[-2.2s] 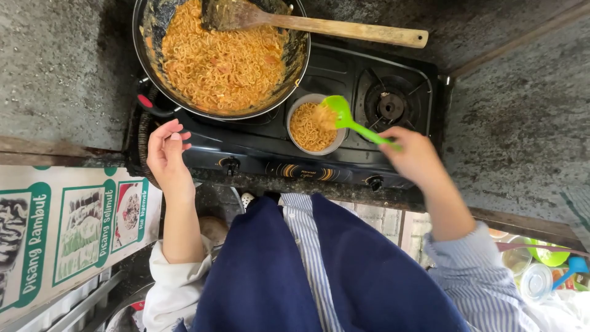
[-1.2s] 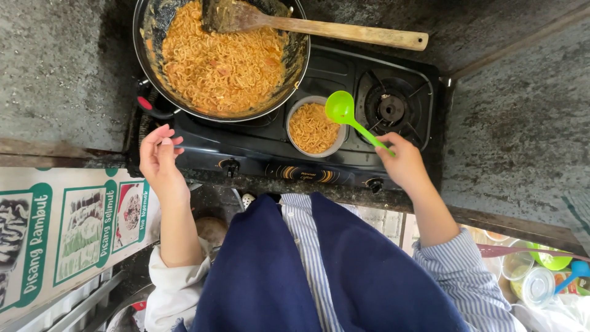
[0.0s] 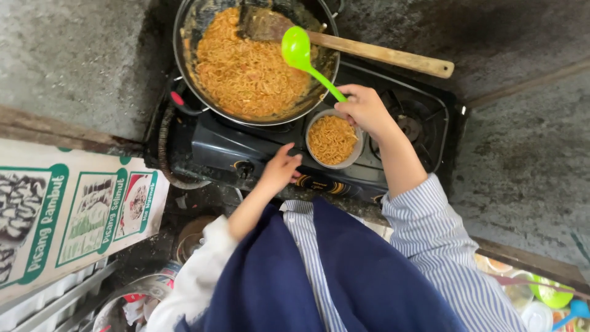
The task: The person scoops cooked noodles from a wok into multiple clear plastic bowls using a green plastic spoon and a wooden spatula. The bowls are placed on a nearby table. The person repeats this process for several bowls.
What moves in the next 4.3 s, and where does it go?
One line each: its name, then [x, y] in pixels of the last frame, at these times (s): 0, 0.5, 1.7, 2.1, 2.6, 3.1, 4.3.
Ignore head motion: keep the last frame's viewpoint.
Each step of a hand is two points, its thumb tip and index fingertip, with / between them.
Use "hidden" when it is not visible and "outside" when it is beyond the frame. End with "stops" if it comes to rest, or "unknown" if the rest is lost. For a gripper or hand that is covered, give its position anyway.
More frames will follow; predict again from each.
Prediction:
green plastic ladle spoon: [311, 68] [369, 124] outside outside outside [452, 294] [244, 78]
clear plastic bowl: [334, 139] [338, 142] outside outside outside outside hidden
clear plastic bowl: hidden [480, 302] [480, 302] [480, 302] [481, 298] [418, 285] [150, 112]
left hand: [300, 156]/[293, 145] [316, 164]/[306, 132] outside/[445, 309] [442, 328]/[447, 303] [445, 281]/[443, 282] [382, 280]/[371, 273] [164, 131]/[153, 108]
right hand: [338, 109]/[336, 91] [379, 175]/[379, 160] outside outside outside outside/[463, 320] [274, 89]/[266, 81]

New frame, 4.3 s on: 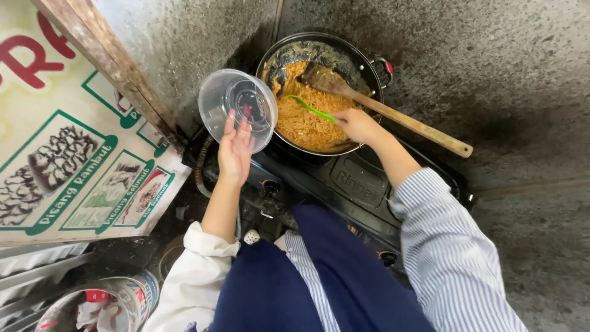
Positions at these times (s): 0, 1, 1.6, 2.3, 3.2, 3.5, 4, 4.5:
green plastic ladle spoon: [313, 110] [314, 121] [345, 121] [322, 132] [332, 118] [329, 132] [326, 137] [348, 117]
clear plastic bowl: [238, 111] [237, 98] [238, 95] [237, 97] [240, 104] [247, 101] [243, 103] [240, 99]
left hand: [233, 131]/[229, 112] [228, 117]/[226, 100] [228, 114]/[227, 98] [224, 115]/[223, 101] [206, 110]/[224, 107] [211, 103]/[233, 104] [206, 102]/[226, 104] [206, 98]/[219, 104]
right hand: [336, 124]/[329, 118] [329, 127]/[327, 122] [366, 137]/[367, 138] [336, 135]/[335, 132] [353, 131]/[354, 134] [341, 139]/[341, 135] [342, 145]/[339, 142] [370, 124]/[367, 119]

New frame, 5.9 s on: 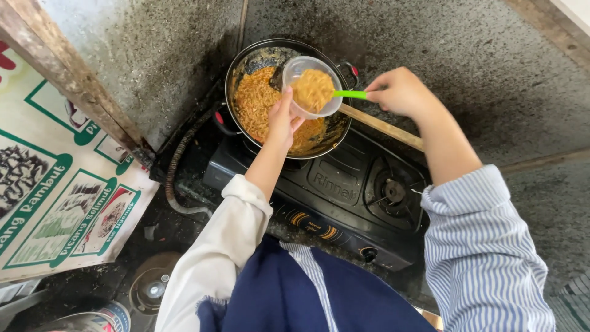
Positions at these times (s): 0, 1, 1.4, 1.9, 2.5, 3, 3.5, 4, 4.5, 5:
green plastic ladle spoon: [343, 93] [339, 84] [346, 103] [290, 129] [317, 111] [358, 87] [391, 49] [350, 91] [351, 75] [358, 63]
clear plastic bowl: [312, 88] [303, 88] [250, 84] [202, 111] [219, 104] [248, 98] [294, 97] [317, 86] [310, 86] [304, 81]
left hand: [291, 84]/[290, 94] [275, 90]/[278, 97] [240, 106]/[231, 98] [190, 136]/[185, 134] [207, 124]/[197, 117] [239, 112]/[221, 106] [286, 106]/[277, 100] [304, 91]/[293, 90] [291, 91]/[286, 91] [284, 88]/[278, 87]
right hand: [367, 99]/[366, 96] [386, 112]/[378, 110] [375, 125]/[373, 116] [299, 134]/[295, 130] [340, 118]/[336, 113] [389, 95]/[384, 90] [437, 59]/[423, 59] [376, 100]/[375, 95] [389, 98]/[387, 92] [400, 101]/[401, 93]

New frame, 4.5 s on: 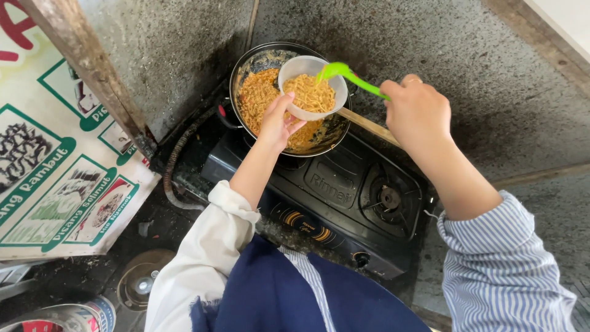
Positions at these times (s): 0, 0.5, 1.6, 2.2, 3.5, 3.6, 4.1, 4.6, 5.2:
green plastic ladle spoon: [352, 77] [359, 66] [294, 128] [322, 112] [352, 98] [354, 100] [384, 170] [362, 206] [366, 171]
clear plastic bowl: [313, 88] [307, 83] [200, 120] [226, 108] [315, 96] [319, 100] [350, 163] [338, 187] [335, 188]
left hand: [294, 90]/[289, 92] [287, 88]/[282, 88] [180, 145]/[183, 140] [214, 130]/[204, 122] [302, 105]/[292, 104] [306, 109]/[296, 106] [327, 169]/[319, 167] [326, 194]/[310, 187] [264, 186]/[265, 168]
right hand: [388, 101]/[386, 96] [398, 105]/[399, 97] [306, 126]/[304, 128] [345, 113]/[343, 115] [375, 113]/[377, 106] [383, 124]/[384, 119] [426, 208]/[416, 200] [387, 244]/[383, 234] [384, 208]/[384, 195]

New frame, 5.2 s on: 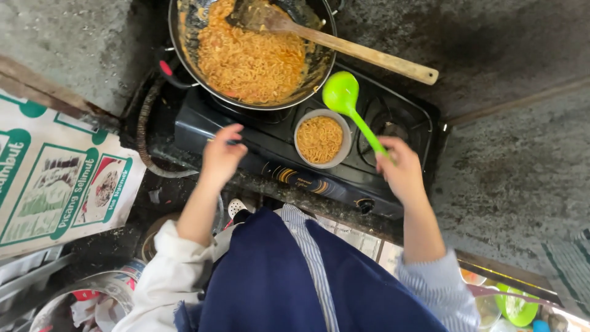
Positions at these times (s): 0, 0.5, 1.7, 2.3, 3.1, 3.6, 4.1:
green plastic ladle spoon: [354, 114] [303, 79] [361, 74] [340, 151] [350, 157] [305, 77] [270, 82]
left hand: [243, 148]/[239, 127] [178, 166]/[166, 147] [156, 174]/[146, 158] [170, 167]/[161, 148] [192, 168]/[182, 149] [173, 99]/[153, 78] [168, 96]/[161, 76]
right hand: [378, 156]/[377, 140] [325, 100]/[325, 95] [418, 97]/[414, 92] [368, 190]/[362, 180] [359, 196]/[362, 186] [334, 110]/[332, 100] [288, 89]/[288, 84]

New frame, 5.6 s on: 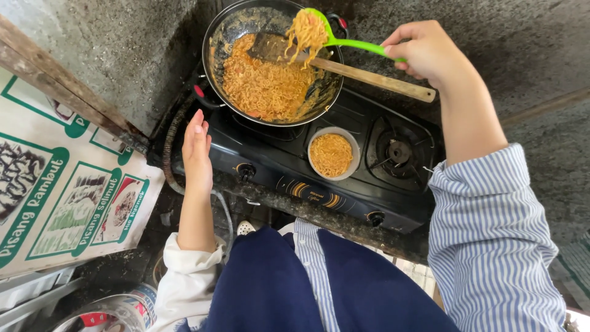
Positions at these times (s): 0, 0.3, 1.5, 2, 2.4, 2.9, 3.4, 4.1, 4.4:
green plastic ladle spoon: [339, 41] [335, 58] [352, 154] [357, 156] [319, 111] [281, 115] [281, 115] hidden hidden
clear plastic bowl: [333, 153] [333, 153] [333, 153] [333, 153] [328, 152] [332, 152] [349, 189] [450, 331] [448, 315]
left hand: [196, 128]/[199, 113] [202, 127]/[205, 113] [246, 138]/[251, 132] [312, 163]/[302, 151] [314, 165]/[304, 147] [315, 168]/[308, 146] [323, 200]/[323, 170] [418, 320]/[421, 293] [419, 306]/[423, 282]
right hand: [389, 52]/[381, 55] [377, 67]/[373, 70] [372, 185]/[370, 177] [376, 193]/[374, 184] [335, 146]/[333, 132] [351, 154]/[361, 143] [361, 204]/[364, 194] outside outside/[452, 326]

